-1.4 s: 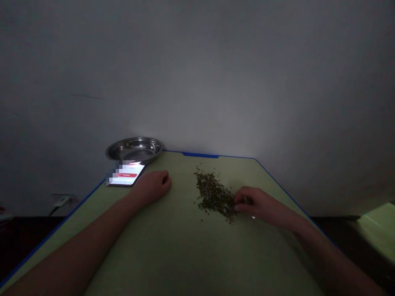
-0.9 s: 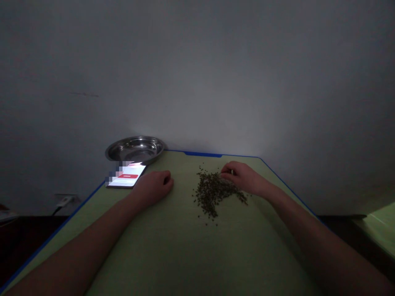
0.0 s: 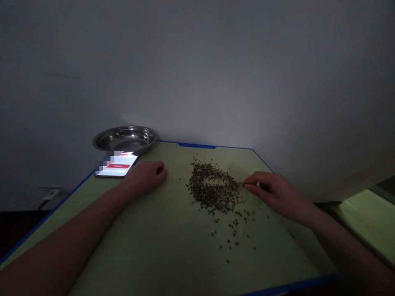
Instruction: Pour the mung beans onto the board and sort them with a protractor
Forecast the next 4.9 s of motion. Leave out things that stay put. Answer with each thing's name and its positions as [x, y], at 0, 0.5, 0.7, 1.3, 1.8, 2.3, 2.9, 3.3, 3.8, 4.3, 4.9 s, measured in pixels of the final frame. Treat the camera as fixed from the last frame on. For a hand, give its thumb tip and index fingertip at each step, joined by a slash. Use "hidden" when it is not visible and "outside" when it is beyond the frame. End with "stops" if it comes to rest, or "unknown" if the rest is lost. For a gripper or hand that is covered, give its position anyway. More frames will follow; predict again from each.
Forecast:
clear plastic protractor: [238, 184] [274, 238] [256, 242] [242, 234] [240, 226] [234, 251] [208, 239] [209, 272] [210, 291] [211, 294] [211, 277]
right hand: [245, 186]/[243, 191] [268, 221]/[272, 232] [252, 224]/[260, 238] [236, 220]/[240, 230] [242, 224]/[242, 234] [233, 231]/[233, 238] [202, 222]/[211, 224] [197, 255]/[209, 250] [192, 275]/[206, 266] [193, 280]/[208, 275] [198, 260]/[213, 263]

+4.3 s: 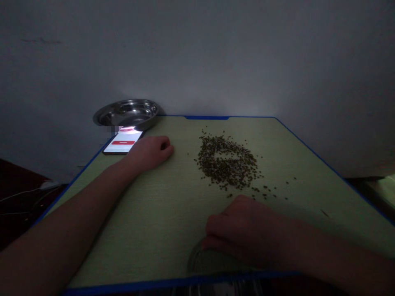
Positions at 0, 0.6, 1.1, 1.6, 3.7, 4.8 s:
clear plastic protractor: [221, 263] [221, 250] [261, 232] [248, 246] [241, 247] [309, 200]
right hand: [202, 250]/[218, 245] [206, 234]/[223, 236] [249, 210]/[261, 226] [238, 224]/[249, 237] [269, 267]/[241, 253] [321, 193]/[315, 193]

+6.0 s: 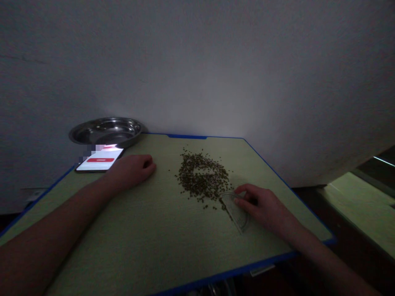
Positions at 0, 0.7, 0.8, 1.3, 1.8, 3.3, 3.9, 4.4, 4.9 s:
clear plastic protractor: [235, 210] [205, 218] [210, 211] [215, 209] [221, 218] [213, 267] [221, 234] [210, 231] [210, 270]
right hand: [237, 198]/[234, 196] [204, 204]/[199, 200] [208, 200]/[202, 196] [210, 201]/[208, 204] [213, 207]/[211, 212] [205, 253]/[203, 257] [212, 219]/[213, 223] [201, 218]/[203, 221] [201, 255]/[201, 257]

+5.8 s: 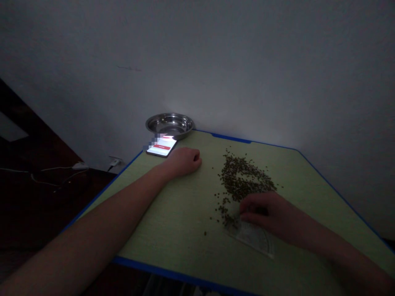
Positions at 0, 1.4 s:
clear plastic protractor: [253, 234] [238, 227]
right hand: [241, 218]/[242, 224] [232, 212]/[231, 216]

